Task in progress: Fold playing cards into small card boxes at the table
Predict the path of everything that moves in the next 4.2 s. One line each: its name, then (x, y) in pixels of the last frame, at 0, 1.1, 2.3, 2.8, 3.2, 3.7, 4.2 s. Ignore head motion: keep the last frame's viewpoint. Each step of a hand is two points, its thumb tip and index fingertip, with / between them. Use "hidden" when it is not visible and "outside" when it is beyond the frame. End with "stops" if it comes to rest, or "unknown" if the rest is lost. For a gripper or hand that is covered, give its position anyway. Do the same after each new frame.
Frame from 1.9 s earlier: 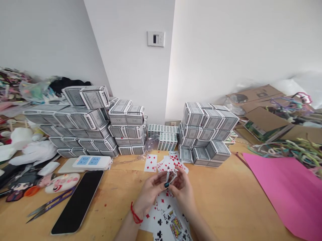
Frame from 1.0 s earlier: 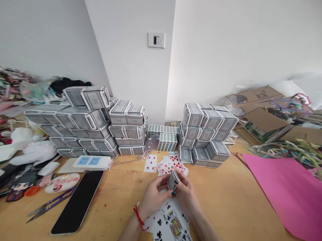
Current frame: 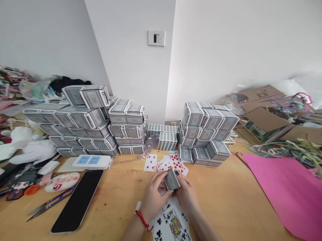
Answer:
folded gray-backed card box piece: (172, 180) (171, 180) (167, 177) (168, 176) (168, 177) (168, 177) (162, 183)
left hand: (169, 192)/(169, 173) (167, 189)/(168, 173) (163, 185)/(165, 170) (162, 185)/(165, 170) (163, 185)/(166, 170) (163, 186)/(167, 170) (166, 180)/(163, 181)
right hand: (177, 175)/(172, 173) (177, 176)/(171, 178) (172, 178)/(169, 179) (173, 178)/(173, 175) (174, 177)/(178, 180) (174, 177)/(174, 174) (166, 185)/(166, 185)

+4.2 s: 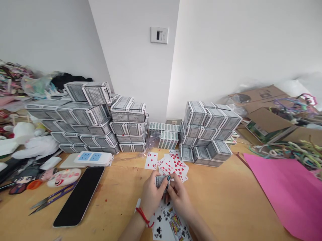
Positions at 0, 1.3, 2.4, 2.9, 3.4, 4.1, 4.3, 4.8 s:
folded gray-backed card box piece: (163, 181) (169, 188) (175, 185) (171, 175) (179, 164) (188, 159) (186, 159) (185, 156)
left hand: (166, 178)/(163, 179) (167, 181)/(164, 193) (176, 193)/(169, 205) (166, 181)/(165, 192) (164, 178)/(165, 175) (165, 179)/(168, 181) stops
right hand: (167, 183)/(167, 183) (174, 178)/(172, 190) (181, 174)/(181, 187) (176, 174)/(176, 183) (184, 172)/(181, 179) (191, 167)/(189, 168) (189, 167)/(188, 168) (193, 166)/(193, 164)

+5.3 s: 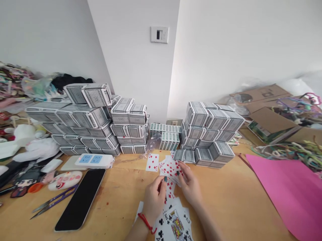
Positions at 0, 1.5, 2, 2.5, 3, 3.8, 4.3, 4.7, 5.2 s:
pair of red heart playing cards: hidden (184, 172) (165, 179) (170, 175) (174, 180) (170, 182) (168, 181) (168, 176) (173, 173)
left hand: (166, 181)/(168, 184) (168, 178)/(170, 178) (160, 175)/(161, 180) (165, 177)/(162, 174) (165, 179)/(165, 187) (166, 178)/(166, 183) (164, 177)/(167, 177) (160, 176)/(163, 178) (162, 183)/(171, 179)
right hand: (179, 174)/(178, 164) (193, 170)/(195, 169) (175, 177)/(173, 173) (180, 178)/(176, 175) (179, 181)/(177, 181) (175, 178)/(174, 184) (175, 177)/(173, 183) (180, 176)/(177, 177) (181, 177)/(180, 166)

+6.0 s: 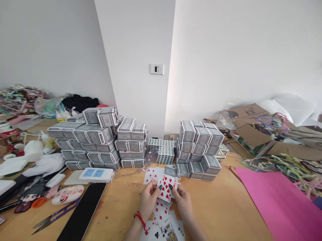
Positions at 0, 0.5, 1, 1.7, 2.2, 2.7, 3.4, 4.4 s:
pair of red heart playing cards: (167, 187) (167, 189) (167, 189) (167, 190) (166, 190) (167, 191) (167, 191) (167, 194)
left hand: (161, 187)/(160, 187) (162, 188)/(160, 193) (161, 188)/(161, 187) (161, 188)/(160, 191) (159, 188)/(162, 186) (161, 191)/(165, 188) (165, 192)/(162, 195) (161, 188)/(160, 195)
right hand: (173, 187)/(170, 190) (173, 187)/(171, 193) (171, 188)/(170, 195) (171, 189)/(171, 195) (172, 189)/(171, 194) (171, 190)/(169, 194) (170, 192)/(173, 198) (170, 193)/(168, 196)

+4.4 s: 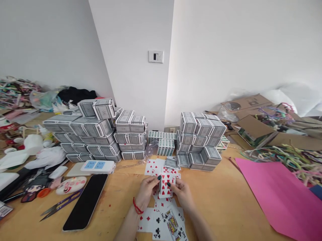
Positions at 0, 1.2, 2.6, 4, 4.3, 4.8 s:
pair of red heart playing cards: (168, 184) (168, 180) (170, 178) (166, 182) stops
left hand: (161, 179)/(160, 185) (161, 179)/(162, 184) (165, 183)/(164, 193) (160, 179)/(162, 180) stops
right hand: (170, 184)/(168, 186) (172, 180)/(171, 185) (174, 178)/(173, 184) (173, 179)/(169, 180) (172, 179)/(169, 177) (173, 177)/(170, 181)

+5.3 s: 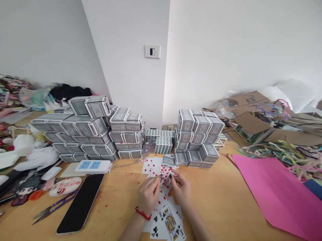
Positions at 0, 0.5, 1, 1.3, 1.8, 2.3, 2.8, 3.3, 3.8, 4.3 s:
left hand: (159, 183)/(164, 178) (162, 184)/(166, 179) (163, 186)/(168, 181) (160, 182)/(163, 179) (165, 186)/(170, 182) (164, 185)/(169, 182) (162, 182)/(161, 191) (162, 184)/(163, 190) (162, 183)/(162, 192) (158, 182)/(160, 183)

